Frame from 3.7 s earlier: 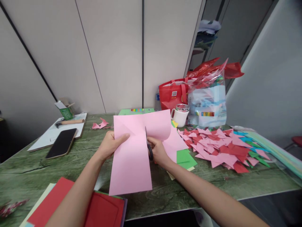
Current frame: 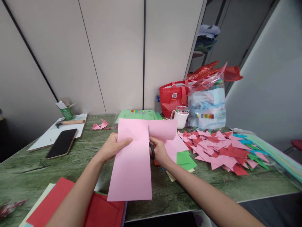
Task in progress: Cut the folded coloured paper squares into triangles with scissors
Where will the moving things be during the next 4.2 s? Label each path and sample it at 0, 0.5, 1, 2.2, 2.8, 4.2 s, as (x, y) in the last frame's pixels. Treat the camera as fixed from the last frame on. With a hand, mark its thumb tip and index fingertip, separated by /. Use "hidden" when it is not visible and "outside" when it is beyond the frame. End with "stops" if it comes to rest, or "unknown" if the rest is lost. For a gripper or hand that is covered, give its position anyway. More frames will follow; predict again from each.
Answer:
right hand: (142, 148)/(141, 142) (143, 148)/(143, 145) (143, 147)/(145, 147) (144, 146)/(142, 139) (144, 146)/(143, 139) (147, 143)/(146, 142)

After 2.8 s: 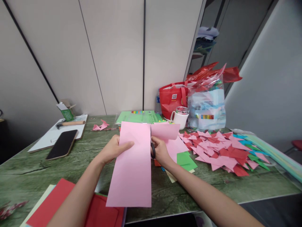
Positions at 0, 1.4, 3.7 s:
black-handled scissors: (153, 148) (154, 147) (156, 129)
pink paper sheet: (138, 155) (140, 155) (162, 141)
right hand: (144, 147)/(143, 140) (147, 144)/(146, 143) (158, 132)/(154, 129)

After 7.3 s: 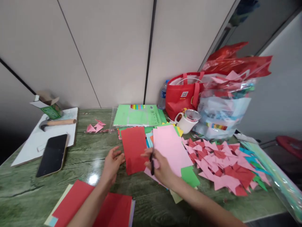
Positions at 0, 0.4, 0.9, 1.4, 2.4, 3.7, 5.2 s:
black-handled scissors: (152, 161) (156, 159) (148, 154) (149, 153) (152, 151) (156, 154) (161, 155)
creased red paper sheet: (135, 149) (135, 149) (134, 151) (133, 151) (129, 149) (139, 148) (142, 147)
left hand: (125, 154)/(121, 148) (123, 154)/(120, 150) (120, 152)/(118, 147) (122, 153)/(120, 149) (124, 151)/(125, 146) (131, 159)/(123, 145) (139, 165)/(134, 149)
right hand: (145, 167)/(143, 157) (152, 164)/(151, 157) (148, 155)/(146, 148) (148, 155)/(146, 149) (146, 152)/(148, 149) (147, 154)/(151, 156) (152, 154)/(154, 152)

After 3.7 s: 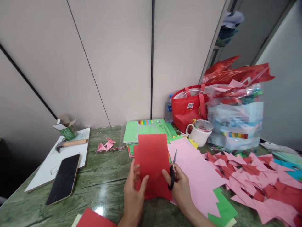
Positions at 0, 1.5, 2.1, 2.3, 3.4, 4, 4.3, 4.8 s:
black-handled scissors: (173, 170) (179, 170) (175, 172) (183, 160) (162, 190) (165, 184) (165, 183) (166, 186)
creased red paper sheet: (152, 164) (156, 163) (155, 169) (150, 161) (135, 134) (146, 139) (147, 139) (147, 141)
left hand: (145, 176)/(136, 161) (155, 183)/(148, 165) (150, 185)/(153, 175) (143, 177)/(146, 170) (123, 150)/(124, 149) (135, 149)/(136, 150) (136, 150)/(137, 150) (136, 152)/(137, 152)
right hand: (163, 170)/(168, 172) (169, 170)/(170, 168) (167, 169)/(161, 166) (173, 162)/(177, 158) (156, 200)/(153, 189) (158, 190)/(154, 180) (159, 191)/(156, 179) (160, 193)/(157, 182)

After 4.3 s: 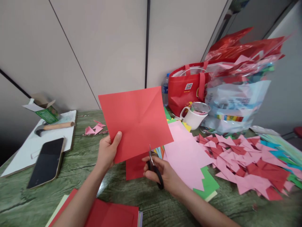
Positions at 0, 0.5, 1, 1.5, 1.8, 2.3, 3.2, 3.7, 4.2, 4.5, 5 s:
left hand: (123, 134)/(124, 135) (122, 136)/(124, 136) (122, 136)/(123, 135) (122, 137)/(124, 135) (122, 136)/(124, 135) (121, 137)/(124, 135) (122, 137)/(124, 135) (126, 139)/(127, 137) stops
right hand: (146, 175)/(144, 163) (146, 177)/(144, 166) (147, 177)/(144, 166) (147, 177)/(145, 165) (147, 176)/(145, 167) (147, 176)/(146, 167) (146, 175)/(146, 169) (148, 174)/(148, 165) (148, 174)/(148, 166) stops

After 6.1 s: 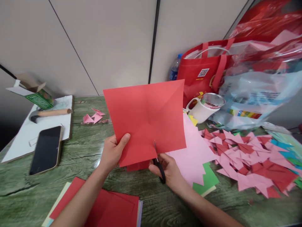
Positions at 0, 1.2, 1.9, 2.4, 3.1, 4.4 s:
creased red paper sheet: (148, 122) (148, 124) (151, 127) (153, 127) (153, 127) (129, 125)
left hand: (128, 136)/(130, 139) (129, 136)/(131, 140) (132, 139)/(134, 144) (133, 140)/(134, 146) (133, 140)/(134, 146) (114, 131)/(114, 126)
right hand: (149, 166)/(154, 166) (148, 164)/(154, 166) (149, 167)/(148, 161) (148, 166)/(150, 165) (152, 166)/(156, 173) (153, 182)/(149, 164)

